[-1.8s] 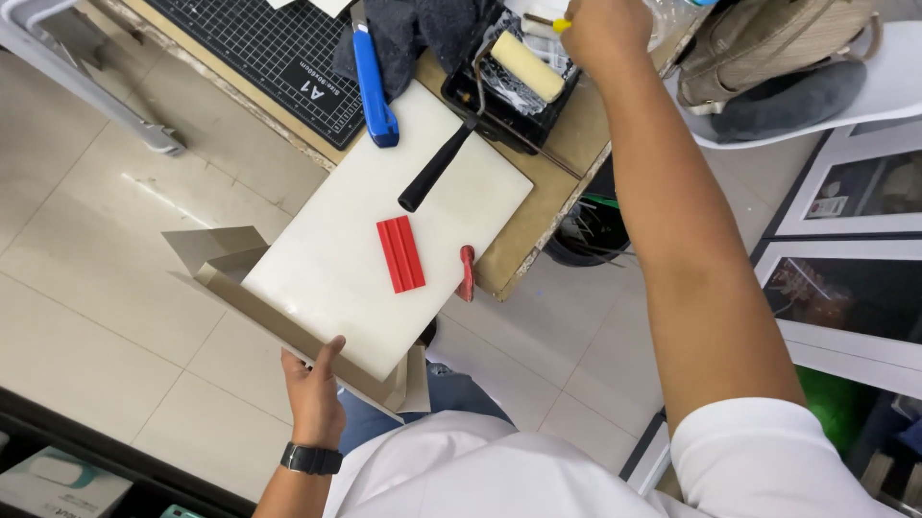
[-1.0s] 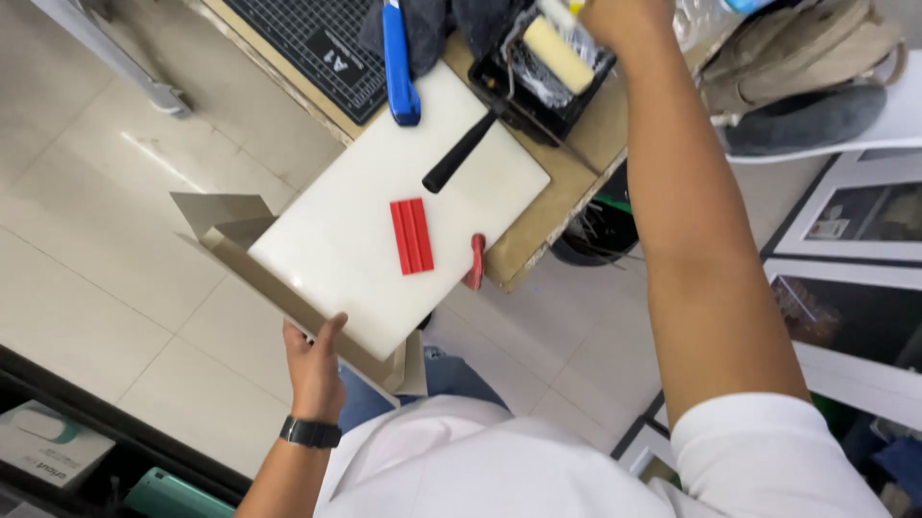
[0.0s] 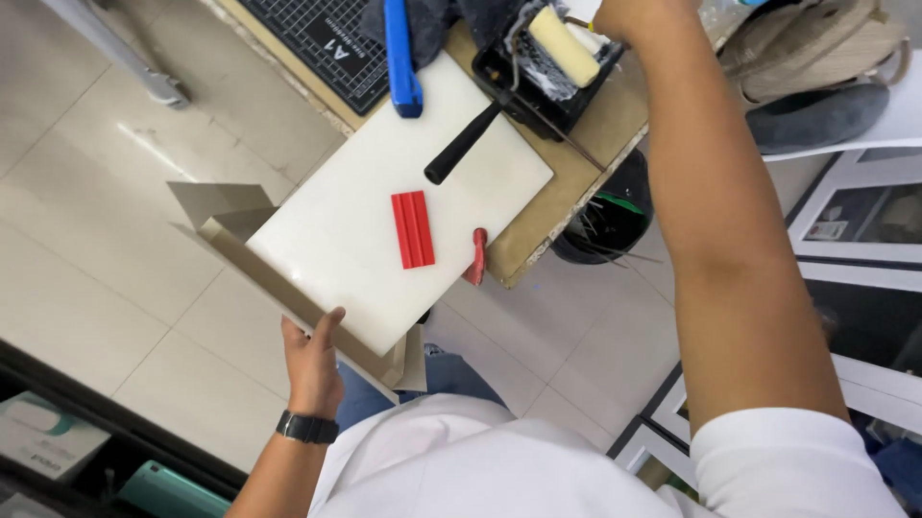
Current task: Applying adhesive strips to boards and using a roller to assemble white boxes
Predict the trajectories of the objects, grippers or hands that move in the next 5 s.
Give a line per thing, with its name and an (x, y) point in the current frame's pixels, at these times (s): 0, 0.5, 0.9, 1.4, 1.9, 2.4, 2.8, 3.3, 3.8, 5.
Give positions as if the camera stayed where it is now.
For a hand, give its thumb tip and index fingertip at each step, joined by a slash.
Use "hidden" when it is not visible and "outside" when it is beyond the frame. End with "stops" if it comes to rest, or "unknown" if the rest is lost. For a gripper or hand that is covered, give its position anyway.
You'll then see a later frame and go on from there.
small paint roller with yellow handle: outside (606, 0) (590, 102) (599, 58) (594, 64) (602, 54) (601, 56) (628, 73) (600, 76) (398, 412)
cardboard box with white paper flaps: (291, 298) (288, 299) (289, 305) (289, 304) (289, 309) (290, 308) (289, 306) (292, 312) (295, 313) (280, 314)
left hand: (342, 302)/(297, 288) (335, 308)/(302, 289) (335, 314)/(308, 290) (335, 320)/(308, 294) (335, 322)/(307, 295) (335, 325)/(308, 297) (334, 322)/(310, 298) (335, 327)/(306, 298) (333, 329)/(305, 304) (294, 319)/(290, 314)

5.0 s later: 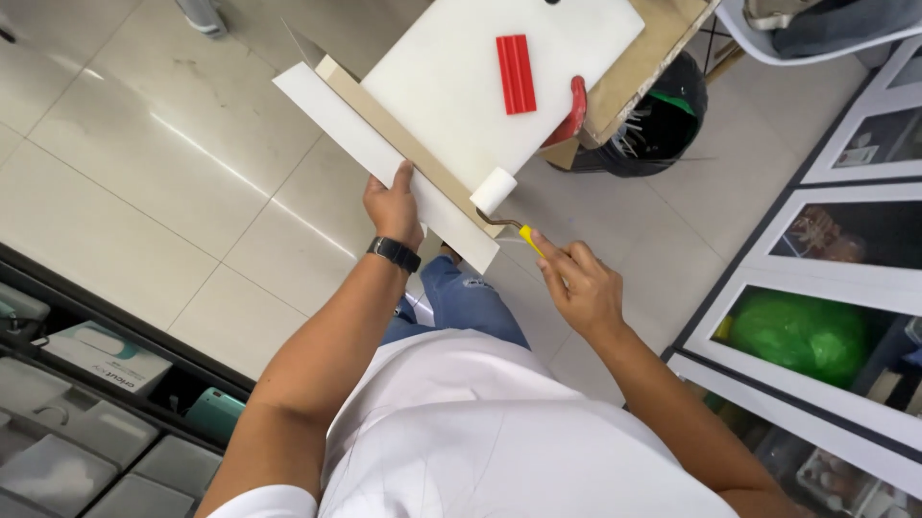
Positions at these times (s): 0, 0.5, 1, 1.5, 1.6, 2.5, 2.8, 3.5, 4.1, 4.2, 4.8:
small paint roller with yellow handle: (523, 230) (518, 247) (528, 261) (482, 221) (475, 215) (481, 221) (463, 208) (454, 202) (396, 145) (359, 111) (357, 116)
right hand: (546, 259)/(534, 238) (540, 281)/(528, 259) (546, 286)/(534, 266) (500, 251)/(490, 230) (496, 248)/(485, 225) (499, 253)/(488, 229) (485, 240)/(473, 214) (472, 233)/(459, 204) (414, 175)/(401, 146) (385, 148)/(369, 117) (382, 148)/(366, 117)

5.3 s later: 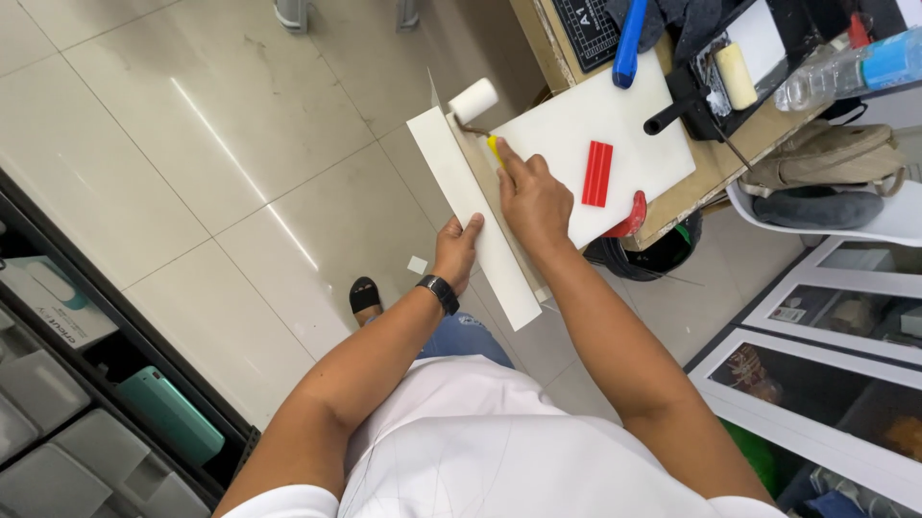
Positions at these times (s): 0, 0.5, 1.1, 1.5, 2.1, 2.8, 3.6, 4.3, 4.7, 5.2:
small paint roller with yellow handle: (491, 140) (484, 142) (515, 200) (501, 165) (524, 198) (539, 229) (601, 325) (624, 342) (658, 360) (716, 331)
right hand: (503, 172)/(499, 142) (499, 174)/(494, 145) (512, 230)/(509, 201) (496, 205)/(495, 176) (513, 231)/(511, 202) (525, 257)/(525, 230) (572, 340)/(569, 316) (583, 357)/(579, 334) (607, 371)/(605, 349) (647, 339)/(657, 318)

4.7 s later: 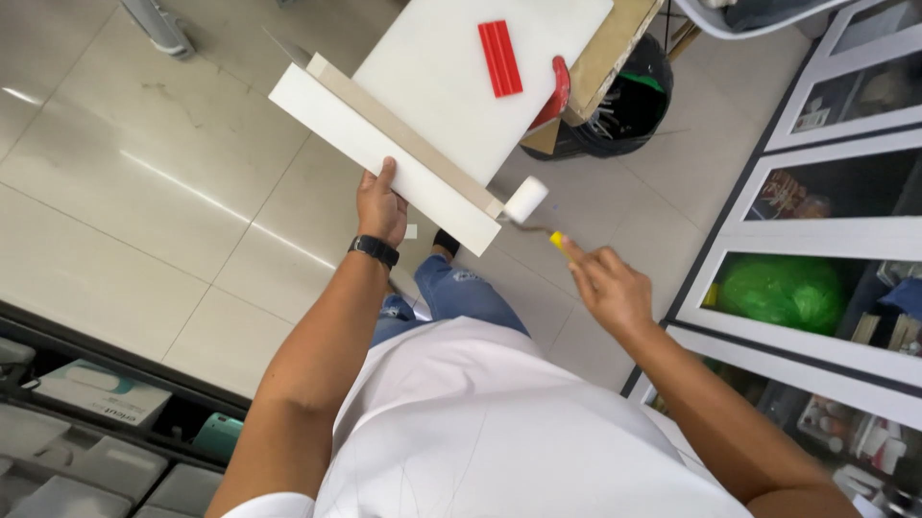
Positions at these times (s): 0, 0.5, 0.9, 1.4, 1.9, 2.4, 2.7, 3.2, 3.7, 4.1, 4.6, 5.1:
small paint roller with yellow handle: (555, 236) (589, 179) outside outside outside hidden hidden hidden hidden hidden hidden hidden
cardboard box with white paper flaps: (390, 152) (391, 151) (388, 145) (395, 99) (369, 86) (403, 123) (408, 121) (405, 123) (402, 112) stops
red plastic squeegee: (500, 59) (500, 59) (500, 59) (498, 46) (478, 44) (363, 178) (374, 187) (395, 186) (399, 182) (452, 208) (504, 213) (422, 166)
left hand: (387, 155)/(390, 148) (388, 156)/(391, 152) (396, 148)/(387, 142) (425, 138)/(422, 136) (389, 116)/(418, 79) (407, 135)/(410, 119) (413, 133)/(414, 123) (411, 130)/(413, 120) (348, 146)/(398, 124) (370, 137)/(418, 114) (372, 126)/(419, 106) (368, 125)/(418, 108)
right hand: (573, 263)/(562, 241) (600, 214)/(599, 188) outside (501, 22)/(520, 4) outside (372, 107)/(385, 133) (384, 122)/(382, 133) (421, 127)/(389, 140) (424, 128)/(388, 142) (449, 170)/(463, 188) (478, 203)/(511, 182) (424, 173)/(447, 149)

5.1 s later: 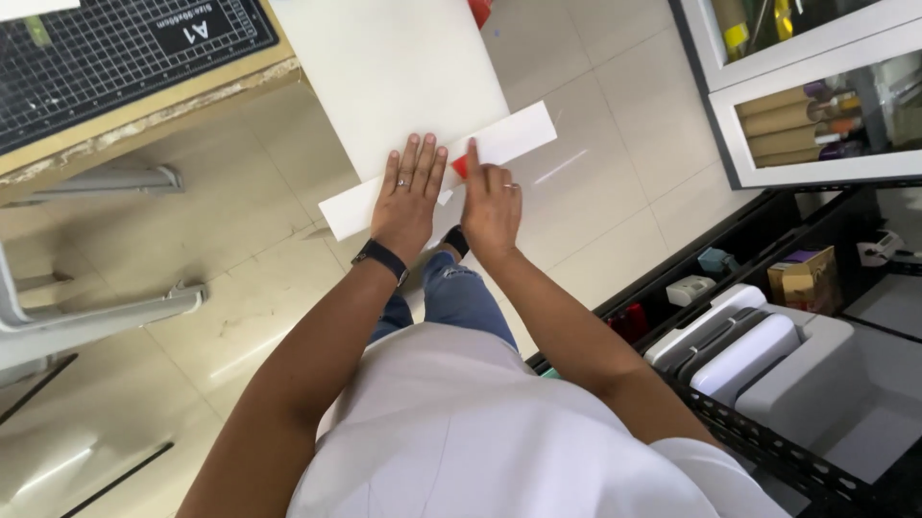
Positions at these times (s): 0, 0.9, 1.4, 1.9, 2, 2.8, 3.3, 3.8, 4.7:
cardboard box with white paper flaps: (438, 170) (438, 177) (440, 172) (469, 165) (469, 164) (464, 173) stops
red plastic squeegee: (467, 168) (529, 142) (484, 155) (473, 159) (393, 195) (372, 209) (385, 195) (382, 217) (378, 226)
left hand: (429, 202)/(443, 152) (432, 198)/(401, 148) (373, 242)/(291, 171) (400, 220)/(325, 162) (400, 219)/(321, 162) (390, 240)/(324, 170) (382, 245)/(327, 176) (383, 247)/(332, 181) (380, 249)/(334, 184)
right hand: (489, 177)/(486, 146) (515, 159)/(530, 126) (476, 173)/(487, 142) (469, 183)/(472, 150) (419, 203)/(409, 169) (396, 208)/(385, 179) (396, 204)/(373, 178) (393, 212)/(370, 209) (387, 213)/(365, 216)

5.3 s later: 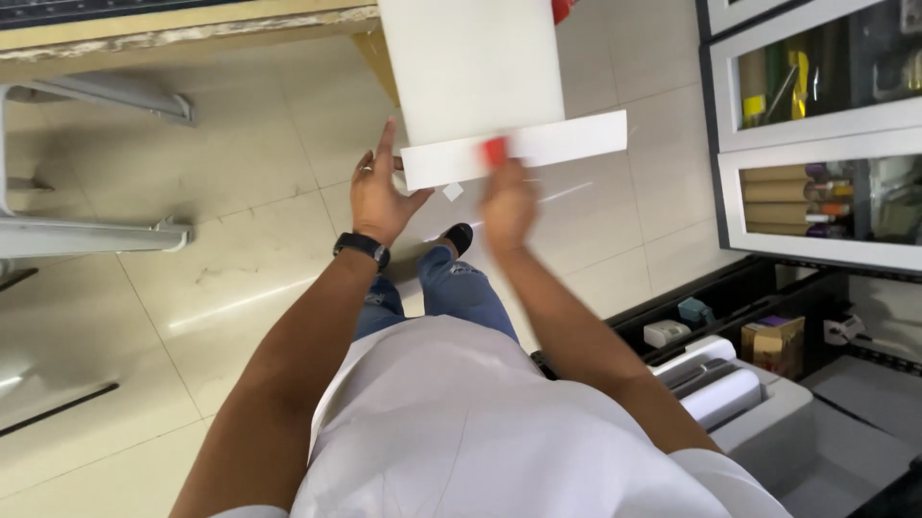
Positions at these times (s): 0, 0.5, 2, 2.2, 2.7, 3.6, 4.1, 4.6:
cardboard box with white paper flaps: (516, 148) (492, 156) (455, 152) (460, 162) (461, 158) stops
red plastic squeegee: (496, 152) (445, 170) (569, 125) (543, 147) (573, 126) (585, 133) (571, 151) (580, 123)
left hand: (430, 188)/(389, 119) (402, 200)/(366, 131) (370, 202)/(330, 134) (371, 203)/(333, 136) (374, 204)/(332, 130) (499, 172)/(508, 155) stops
right hand: (498, 172)/(507, 155) (466, 183)/(468, 157) (561, 153)/(567, 130) (550, 163)/(551, 143) (584, 139)/(582, 109) (591, 145)/(580, 126) (583, 155)/(571, 141) (590, 143)/(578, 120)

